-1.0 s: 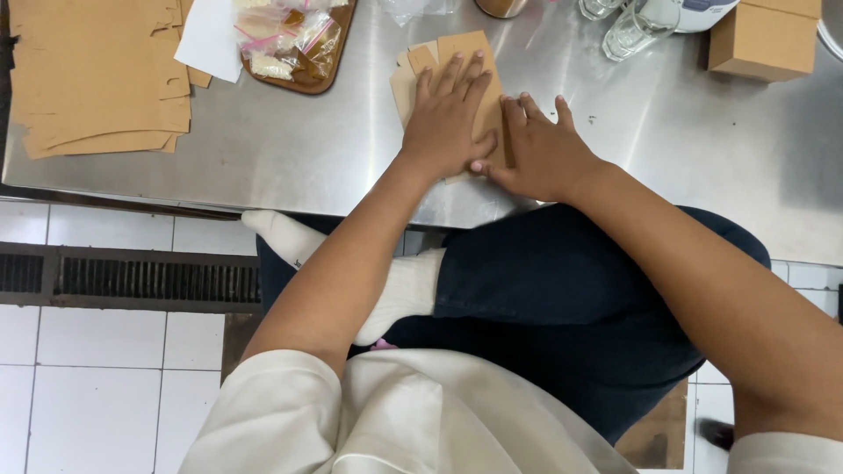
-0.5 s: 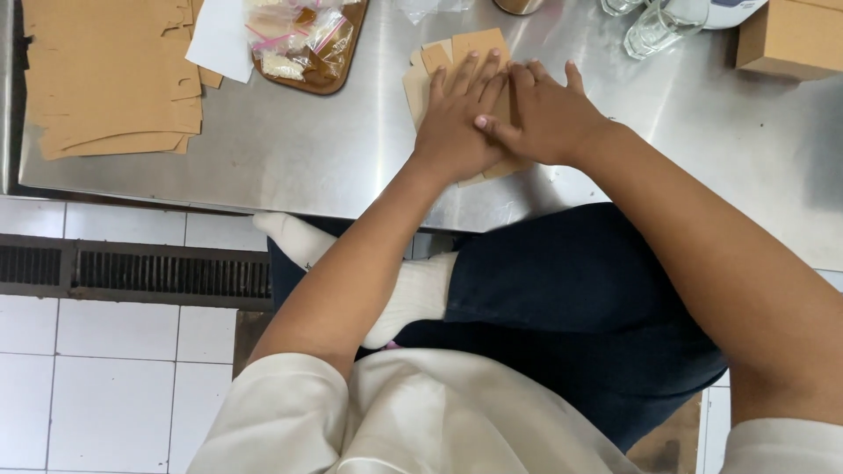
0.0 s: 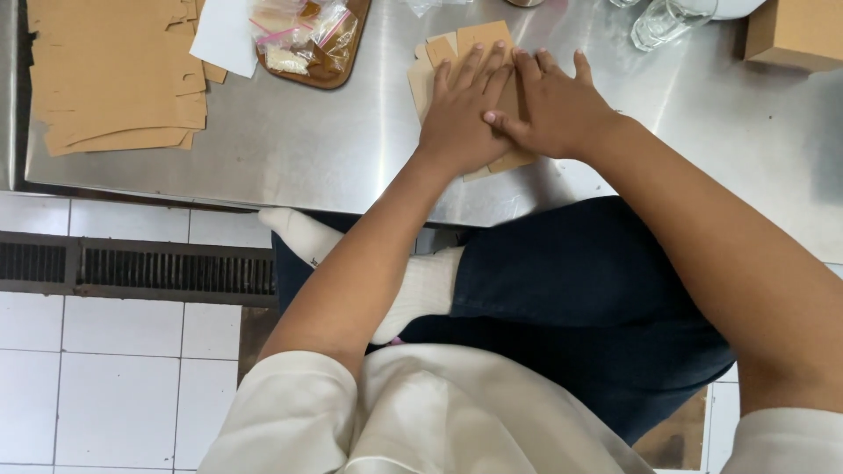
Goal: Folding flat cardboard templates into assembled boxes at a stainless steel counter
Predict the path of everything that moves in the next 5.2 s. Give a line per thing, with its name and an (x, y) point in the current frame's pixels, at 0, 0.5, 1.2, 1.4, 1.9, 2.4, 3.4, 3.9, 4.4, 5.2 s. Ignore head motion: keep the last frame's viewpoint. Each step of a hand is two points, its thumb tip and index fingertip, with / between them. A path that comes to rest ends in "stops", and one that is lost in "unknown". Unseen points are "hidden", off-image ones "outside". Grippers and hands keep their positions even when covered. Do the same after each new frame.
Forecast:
brown cardboard box template: (477, 99) (473, 99) (476, 105) (476, 102) (486, 136) (501, 137) (504, 138) (503, 115) (497, 112) (484, 97)
left hand: (520, 122)/(516, 58) (500, 108)/(511, 66) (499, 111)/(510, 66) (498, 111)/(509, 66) (471, 124)/(457, 90) (449, 192)/(458, 98) (463, 138)/(461, 100) (449, 76)/(446, 56) (448, 73)/(434, 6) (487, 111)/(477, 96)
right hand: (485, 114)/(517, 52) (495, 161)/(526, 92) (506, 207)/(536, 128) (515, 209)/(537, 133) (528, 174)/(525, 104) (543, 148)/(533, 88) (566, 136)/(537, 99) (556, 73)/(562, 81) (568, 97)/(577, 74) (524, 186)/(523, 161)

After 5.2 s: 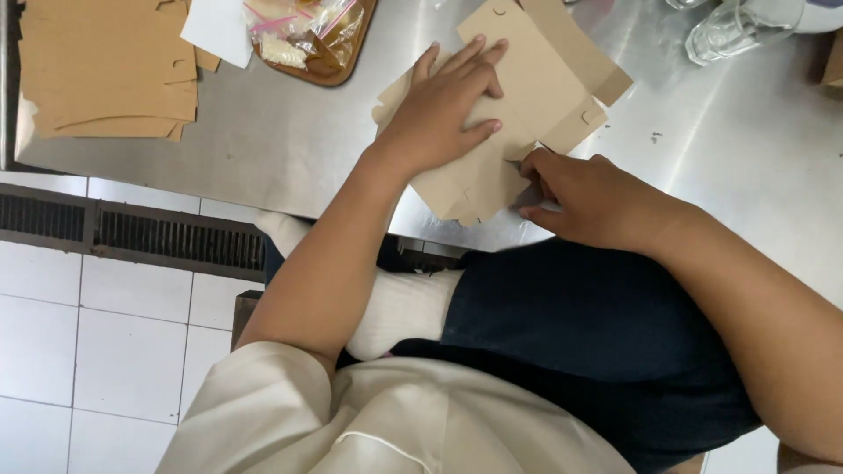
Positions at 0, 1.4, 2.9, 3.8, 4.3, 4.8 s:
brown cardboard box template: (495, 111) (490, 127) (487, 112) (484, 112) (486, 111) (493, 113)
left hand: (497, 127)/(488, 110) (477, 157)/(508, 97) stops
right hand: (529, 215)/(532, 186) (484, 237)/(464, 172) (495, 236)/(469, 177) (476, 236)/(454, 166) (481, 239)/(458, 170) (503, 246)/(481, 180)

